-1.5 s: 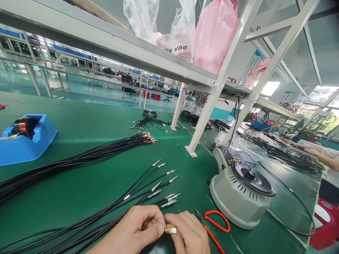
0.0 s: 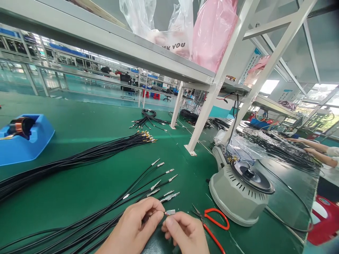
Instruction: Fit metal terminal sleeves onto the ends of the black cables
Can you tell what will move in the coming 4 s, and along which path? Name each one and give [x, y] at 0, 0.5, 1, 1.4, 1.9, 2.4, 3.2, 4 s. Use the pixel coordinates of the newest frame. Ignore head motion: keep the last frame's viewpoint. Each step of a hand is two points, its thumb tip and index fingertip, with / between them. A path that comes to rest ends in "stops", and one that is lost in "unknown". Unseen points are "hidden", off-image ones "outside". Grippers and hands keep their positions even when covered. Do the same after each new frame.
black cable with metal terminal: [165, 213] [165, 214] [166, 215] [166, 228] [166, 223] [170, 228] [164, 227] [168, 228]
small piece of amber tape: hidden hidden [169, 214] [168, 227] [169, 223] [170, 224] [172, 226] [171, 229]
left hand: [164, 210]/[162, 224] [165, 210]/[163, 224] [166, 210]/[162, 227] [165, 219]/[158, 236] [166, 218]/[160, 235] [171, 229]/[168, 238] [162, 230]/[160, 238] [168, 227]/[163, 246]
right hand: [167, 216]/[161, 228] [168, 213]/[161, 228] [168, 213]/[161, 231] [169, 219]/[161, 225] [174, 215]/[170, 232] [173, 221]/[172, 244] [175, 213]/[171, 231] [177, 223]/[168, 225]

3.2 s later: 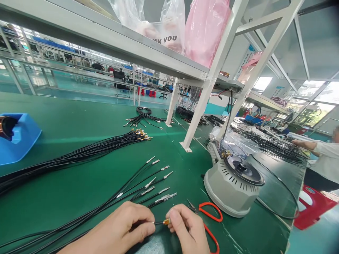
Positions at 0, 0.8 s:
left hand: [156, 226]/[155, 234] [162, 223]/[158, 242]
right hand: [170, 209]/[166, 227] [171, 219]/[163, 221]

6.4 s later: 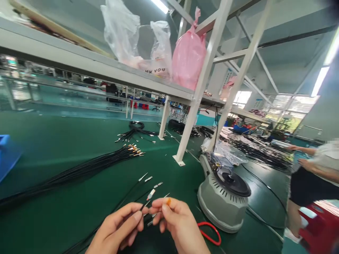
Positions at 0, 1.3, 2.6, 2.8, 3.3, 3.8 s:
black cable with metal terminal: [144, 206] [152, 218] [155, 221] [154, 222] [151, 218] [152, 220]
small piece of amber tape: [168, 202] [165, 231] [197, 211] [196, 218] [186, 212] [173, 203]
red-handled snips: [195, 237] [195, 237] [195, 237] [197, 242] [183, 238] [163, 234]
left hand: [147, 208]/[147, 221] [154, 219]/[157, 237] [158, 216]/[160, 230] [158, 217]/[163, 225] [155, 213]/[157, 230] [155, 214]/[156, 233]
right hand: [159, 200]/[153, 203] [161, 227]/[156, 241] [217, 253]/[196, 215] outside/[196, 222] unknown

